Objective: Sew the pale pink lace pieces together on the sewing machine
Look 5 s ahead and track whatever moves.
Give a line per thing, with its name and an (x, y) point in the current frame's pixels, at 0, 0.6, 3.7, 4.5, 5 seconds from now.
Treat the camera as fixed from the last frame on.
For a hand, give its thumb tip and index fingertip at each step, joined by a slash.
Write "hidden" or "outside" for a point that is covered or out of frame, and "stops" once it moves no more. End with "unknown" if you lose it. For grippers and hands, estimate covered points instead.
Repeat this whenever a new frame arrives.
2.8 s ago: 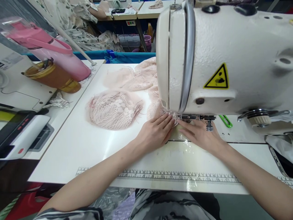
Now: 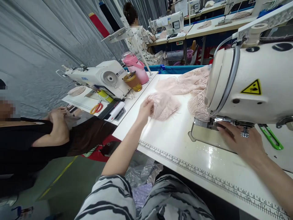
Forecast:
pale pink lace piece: (163, 105) (201, 145) hidden (229, 134) (208, 126)
left hand: (155, 102)/(158, 104) (208, 151)/(212, 145) unknown

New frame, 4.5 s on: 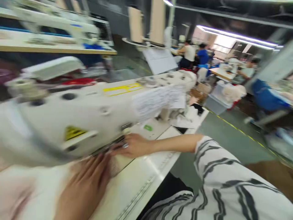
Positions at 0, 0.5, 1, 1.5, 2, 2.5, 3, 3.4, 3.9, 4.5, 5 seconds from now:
pale pink lace piece: (114, 164) (94, 180) (94, 183) (94, 180) (79, 189) (89, 177) (84, 178) (82, 176) (81, 177) (82, 177) (85, 177)
right hand: (116, 155)/(108, 156) (120, 156)/(109, 163) (116, 159)/(105, 162) (120, 157)/(108, 159) (123, 158)/(109, 168) (117, 168)/(110, 171) (115, 166)/(110, 174) (112, 167)/(108, 175) (112, 165)/(108, 173) (115, 163)/(105, 174) (114, 163)/(104, 167)

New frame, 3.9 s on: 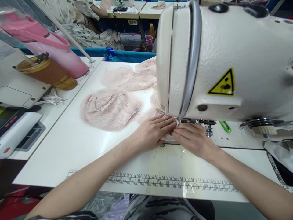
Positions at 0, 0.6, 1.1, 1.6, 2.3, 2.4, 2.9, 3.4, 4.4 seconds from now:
left hand: (166, 133)/(176, 125) (171, 136)/(175, 124) (172, 137)/(176, 125) (175, 135)/(178, 122) (167, 133)/(174, 125) (167, 133)/(173, 125) (167, 135)/(173, 125) (172, 136)/(173, 125) (174, 135)/(176, 124)
right hand: (180, 132)/(175, 136) (183, 132)/(173, 134) (183, 132)/(176, 129) (184, 128)/(179, 126) (182, 132)/(174, 131) (180, 132)/(174, 131) (181, 133)/(174, 134) (184, 134)/(175, 132) (185, 126)/(178, 123)

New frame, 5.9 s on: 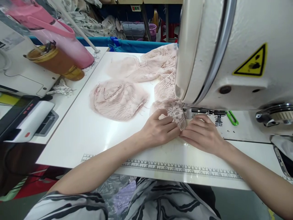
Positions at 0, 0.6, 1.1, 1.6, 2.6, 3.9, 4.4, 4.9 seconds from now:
pale pink lace piece: (172, 114) (168, 112) (167, 113) (167, 113) (167, 113) (166, 108) (164, 108) (161, 107)
left hand: (180, 127)/(171, 132) (178, 134)/(184, 117) (175, 133)/(185, 118) (175, 132)/(184, 117) (177, 131)/(187, 115) (175, 122)/(180, 116) (176, 121)/(180, 115) (179, 121)/(181, 114)
right hand: (183, 133)/(183, 135) (187, 132)/(180, 134) (184, 133)/(179, 135) (182, 134)/(179, 135) (195, 125)/(187, 128) (187, 125)/(178, 126) (192, 120)/(185, 121) unknown

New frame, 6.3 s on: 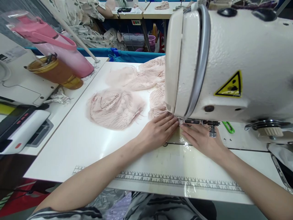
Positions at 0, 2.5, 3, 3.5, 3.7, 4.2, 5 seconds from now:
pale pink lace piece: (158, 111) (156, 105) stops
pale pink lace piece: (116, 108) (101, 110) (105, 111) (98, 104) outside (175, 202) (171, 149)
left hand: (173, 130)/(179, 124) (123, 115)/(125, 118) (120, 121)/(125, 121) (52, 91)/(64, 97) unknown
right hand: (185, 133)/(182, 126) (193, 124)/(196, 118) unknown

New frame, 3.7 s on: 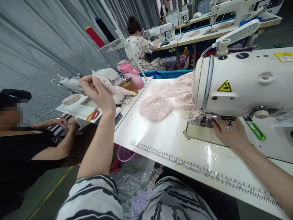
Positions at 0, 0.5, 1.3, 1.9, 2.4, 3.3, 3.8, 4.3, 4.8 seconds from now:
pale pink lace piece: (112, 89) (193, 152) (193, 136) (192, 134) (194, 135) (197, 128) (192, 121) (191, 120) (191, 119)
left hand: (95, 76)/(103, 80) (190, 120)/(189, 122) (201, 132)/(205, 123) (200, 130)/(204, 122) (201, 130)/(206, 122) (199, 142)/(196, 136) (198, 134)/(195, 137) (196, 135)/(199, 133) (195, 134)/(198, 133)
right hand: (213, 122)/(215, 119) (215, 121)/(213, 121) (212, 126)/(205, 121) (211, 128)/(204, 121) (217, 125)/(208, 122) (209, 139)/(207, 138) (206, 142)/(203, 137) (207, 138)/(201, 137) (207, 136)/(200, 135)

